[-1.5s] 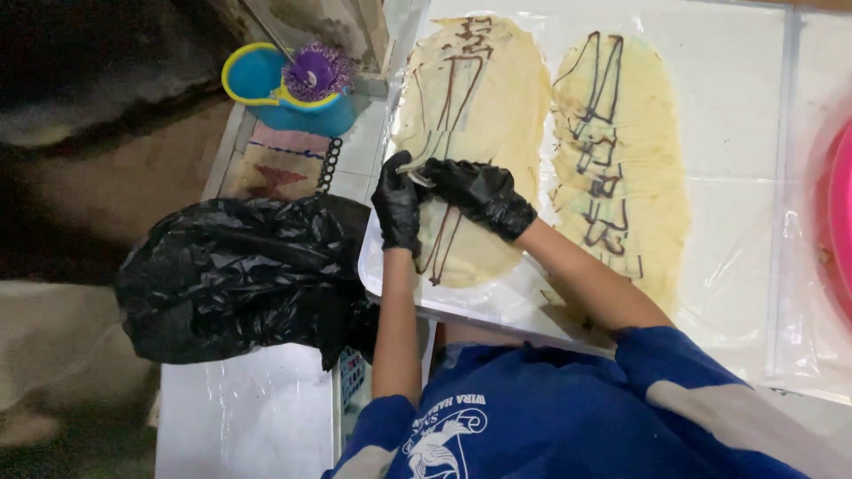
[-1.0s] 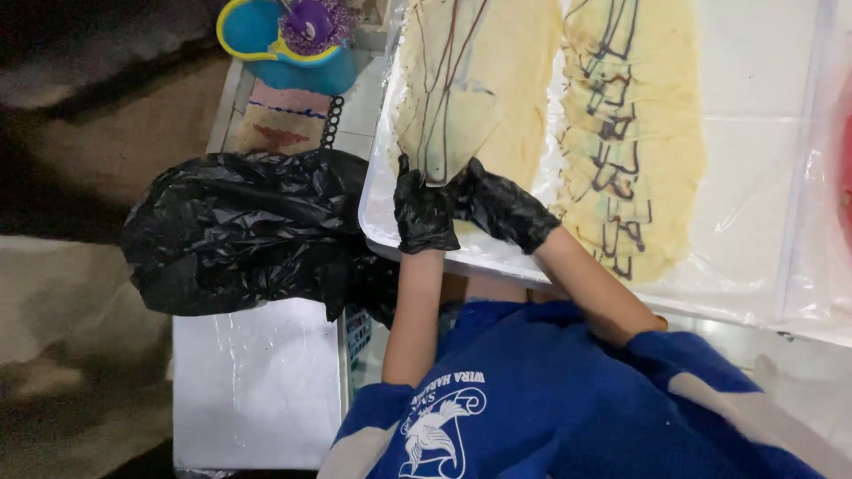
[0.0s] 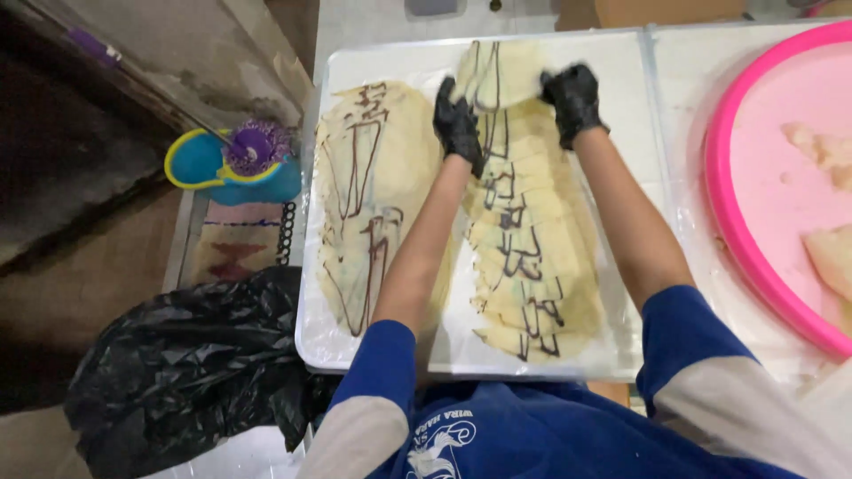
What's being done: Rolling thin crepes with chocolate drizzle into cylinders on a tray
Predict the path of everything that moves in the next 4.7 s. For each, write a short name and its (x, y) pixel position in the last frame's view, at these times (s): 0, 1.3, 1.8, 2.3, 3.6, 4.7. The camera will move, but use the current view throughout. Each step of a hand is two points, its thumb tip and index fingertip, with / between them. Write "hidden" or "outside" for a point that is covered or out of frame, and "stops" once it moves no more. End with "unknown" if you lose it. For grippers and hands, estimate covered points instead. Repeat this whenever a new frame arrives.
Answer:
thin crepe with chocolate drizzle: (498, 76) (497, 98) (497, 98) (497, 98) hidden hidden
thin crepe with chocolate drizzle: (377, 162) (386, 166) (373, 167) (352, 183) (489, 45) (493, 79)
left hand: (463, 101)/(447, 77) (376, 120)/(368, 120) (364, 138)/(361, 113) (338, 209)/(332, 189) (446, 61)/(426, 37) (368, 127)/(368, 107)
right hand: (543, 69)/(564, 76) (369, 121)/(382, 106) (363, 130)/(359, 123) (369, 218)/(360, 211) (549, 17)/(559, 8) (376, 128)/(378, 97)

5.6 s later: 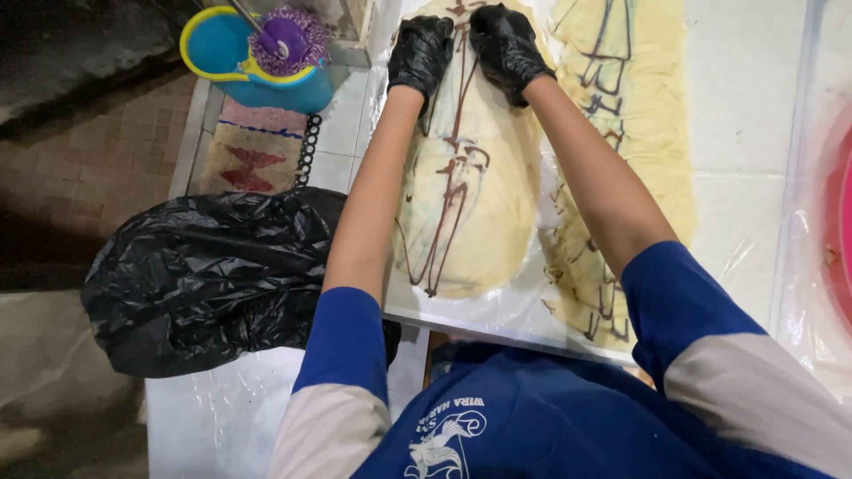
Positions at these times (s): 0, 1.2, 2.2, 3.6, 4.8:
thin crepe with chocolate drizzle: (463, 87) (442, 153) (593, 309) (741, 312) (741, 312)
thin crepe with chocolate drizzle: (461, 229) (461, 229) (461, 229) (461, 229) (440, 243)
left hand: (451, 35)/(451, 19) (408, 182)/(398, 156) (547, 308)/(514, 273) (426, 179)/(411, 145) (416, 181)/(406, 162)
right hand: (477, 27)/(474, 23) (446, 215)/(447, 202) (661, 286)/(682, 304) (471, 221)/(486, 182) (451, 186)/(461, 174)

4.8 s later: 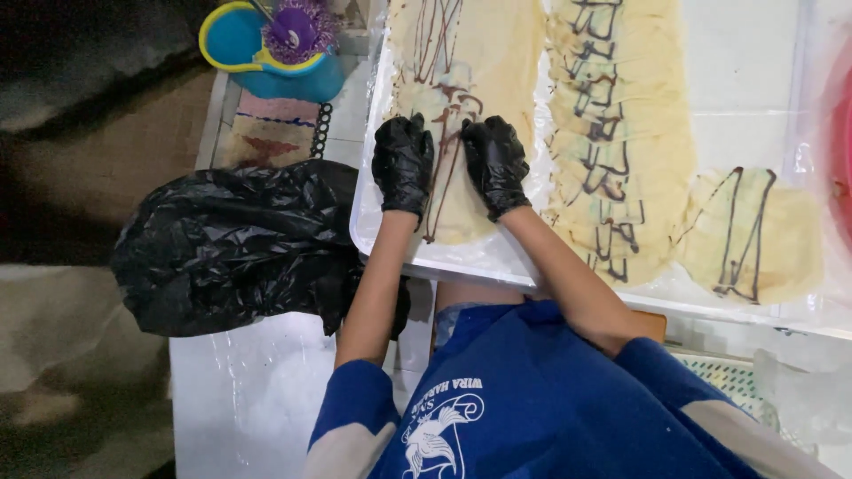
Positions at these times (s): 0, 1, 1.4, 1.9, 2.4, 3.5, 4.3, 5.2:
thin crepe with chocolate drizzle: (449, 180) (443, 175) (433, 246) (445, 269) (597, 261) (752, 226) stops
thin crepe with chocolate drizzle: hidden hidden (456, 163) (456, 163) (456, 163) (456, 163) (456, 163) (436, 179)
left hand: (427, 133)/(416, 114) (411, 197)/(414, 177) (407, 276)/(404, 270) (404, 293)/(412, 289) (532, 251)/(508, 223) (427, 116)/(428, 91) (417, 114)/(426, 93) (386, 131)/(404, 113)
right hand: (459, 131)/(469, 121) (445, 215)/(431, 201) (497, 312)/(460, 296) (477, 271)/(487, 283) (667, 247)/(682, 255) (579, 167)/(578, 159) (439, 116)/(457, 74) (432, 131)/(435, 123)

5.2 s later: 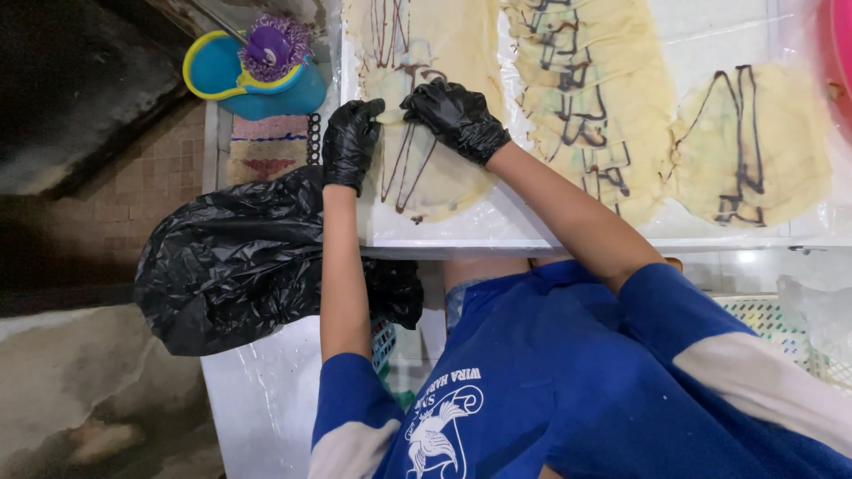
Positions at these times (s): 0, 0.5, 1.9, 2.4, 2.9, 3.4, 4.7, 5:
thin crepe with chocolate drizzle: (423, 160) (422, 158) (467, 227) (750, 105) (756, 122) stops
left hand: (369, 122)/(382, 100) (374, 174)/(372, 154) (445, 239)/(414, 235) (687, 126)/(660, 88) (661, 203)/(639, 170) (403, 100)/(381, 86) (411, 75)/(403, 66) (416, 81)/(413, 72)
right hand: (410, 111)/(413, 103) (415, 186)/(412, 164) (521, 215)/(541, 212) (821, 113)/outside (844, 152)/(848, 163) (601, 105)/(632, 81) (454, 57)/(451, 50) (424, 79)/(433, 61)

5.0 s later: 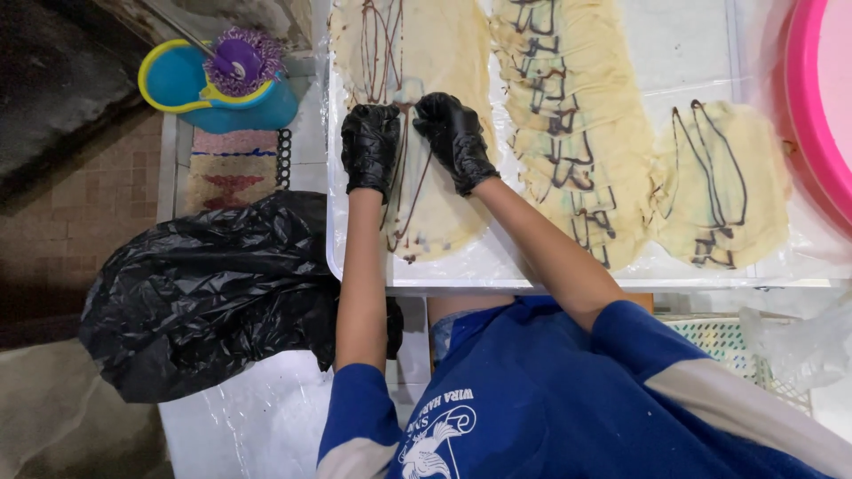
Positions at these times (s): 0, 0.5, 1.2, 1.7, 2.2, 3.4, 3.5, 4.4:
thin crepe with chocolate drizzle: (423, 176) (422, 175) (412, 189) (403, 224) (417, 240) (738, 108) (722, 141) (709, 148)
left hand: (397, 113)/(394, 105) (393, 120)/(395, 100) (373, 183)/(375, 167) (375, 235)/(366, 222) (393, 281)/(382, 260) (680, 150)/(656, 127) (662, 178)/(641, 159) (413, 113)/(380, 85)
right hand: (409, 116)/(419, 99) (438, 104)/(429, 102) (412, 191)/(412, 182) (418, 271)/(418, 259) (459, 263)/(455, 252) (784, 126)/(815, 123) (774, 139)/(804, 134) (469, 56)/(460, 22)

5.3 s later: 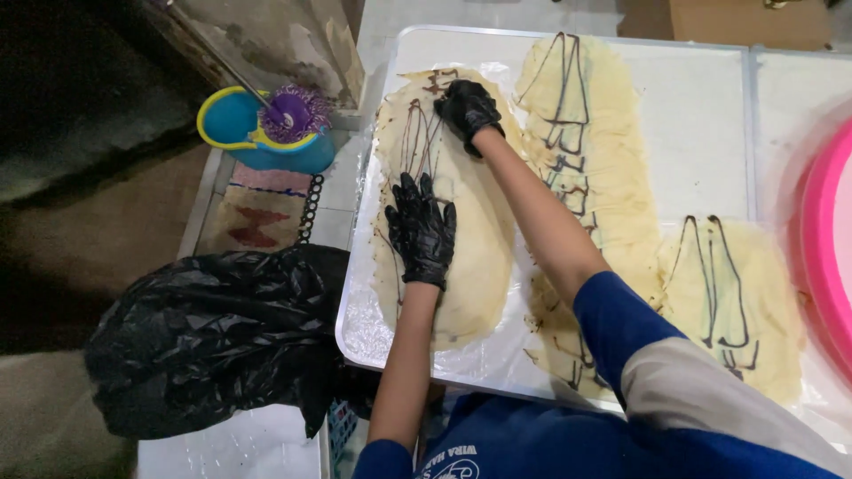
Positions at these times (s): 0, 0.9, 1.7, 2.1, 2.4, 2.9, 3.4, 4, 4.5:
thin crepe with chocolate drizzle: (437, 144) (420, 167) (409, 203) (392, 234) (386, 295) (437, 287) (429, 303) (410, 326) (424, 369)
left hand: (449, 203)/(424, 174) (386, 190)/(411, 175) (413, 207)/(399, 196) (361, 252)/(353, 245) (332, 283)/(305, 288) (415, 262)/(391, 242) (385, 283)/(385, 277) (379, 335)/(386, 334) (399, 414)/(407, 394)
right hand: (435, 99)/(447, 103) (419, 175)/(414, 162) (433, 225)/(433, 199) (424, 257)/(432, 246) (442, 281)/(438, 263) (446, 264)/(451, 234) (428, 273)/(420, 256) (439, 345)/(428, 344) (453, 428)/(448, 414)

